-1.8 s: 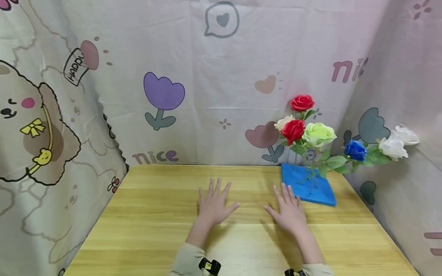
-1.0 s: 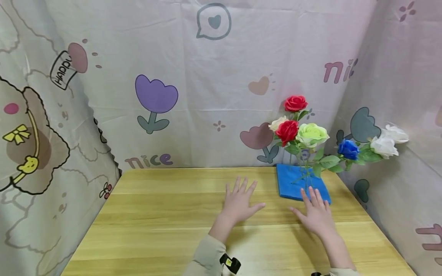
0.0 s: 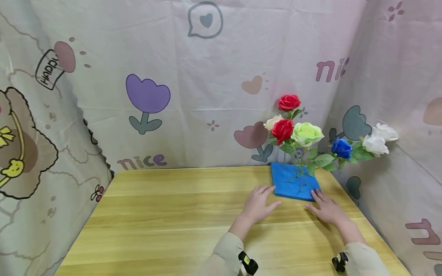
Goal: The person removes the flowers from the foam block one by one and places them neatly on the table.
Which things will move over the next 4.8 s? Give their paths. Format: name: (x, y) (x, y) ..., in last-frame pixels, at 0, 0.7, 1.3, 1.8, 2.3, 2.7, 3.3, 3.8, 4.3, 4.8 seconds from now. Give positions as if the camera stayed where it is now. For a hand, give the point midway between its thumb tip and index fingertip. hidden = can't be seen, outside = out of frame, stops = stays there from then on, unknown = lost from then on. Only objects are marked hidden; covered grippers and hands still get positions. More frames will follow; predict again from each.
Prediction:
light green artificial rose: (306, 135) (306, 135) (306, 135) (306, 135) (302, 135) (293, 133) (304, 121) (310, 112) (289, 104) (260, 101)
left hand: (275, 195) (289, 195) (296, 190) (300, 187) (300, 186) (299, 187) (298, 185) (294, 186) (286, 191) (269, 193)

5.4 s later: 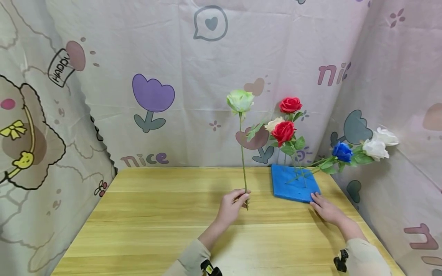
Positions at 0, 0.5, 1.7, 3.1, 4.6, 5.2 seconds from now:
light green artificial rose: (240, 101) (222, 101) (172, 111) (123, 153) (123, 168) (123, 168)
left hand: (246, 196) (224, 197) (163, 201) (110, 227) (92, 231) (85, 224)

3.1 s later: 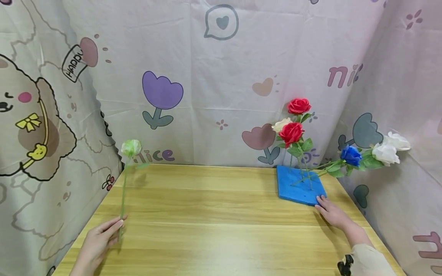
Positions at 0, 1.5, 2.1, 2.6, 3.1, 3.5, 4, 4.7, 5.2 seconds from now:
light green artificial rose: (131, 149) (130, 164) stops
left hand: (117, 221) (100, 224) (93, 217) (109, 198) (138, 181) (171, 171) (216, 166) (264, 169) (287, 177)

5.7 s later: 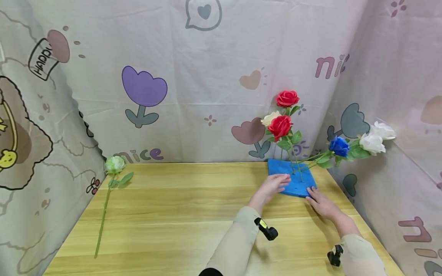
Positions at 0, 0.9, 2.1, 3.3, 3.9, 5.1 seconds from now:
red artificial rose: (280, 126) (280, 126) (288, 130) (262, 132) (272, 118) (237, 112)
left hand: (286, 177) (296, 178) (301, 175) (297, 175) (293, 176) (265, 183)

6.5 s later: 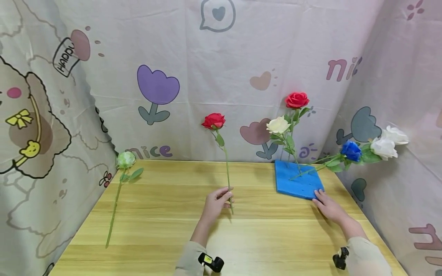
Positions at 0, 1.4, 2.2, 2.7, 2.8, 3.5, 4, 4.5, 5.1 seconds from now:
red artificial rose: (214, 122) (177, 132) (155, 141) (147, 149) (147, 151) (143, 155) (145, 158) stops
left hand: (228, 193) (179, 203) (147, 208) (136, 212) (134, 213) (123, 217) (114, 216) (109, 207) (126, 189)

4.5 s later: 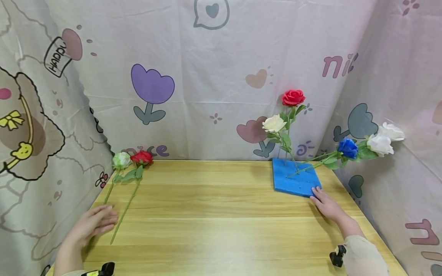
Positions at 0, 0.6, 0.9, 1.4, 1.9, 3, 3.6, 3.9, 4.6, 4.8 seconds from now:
left hand: (105, 208) (121, 190) (138, 179) (175, 168) (214, 165) (271, 168) (288, 170) (293, 172) (295, 175) (295, 176)

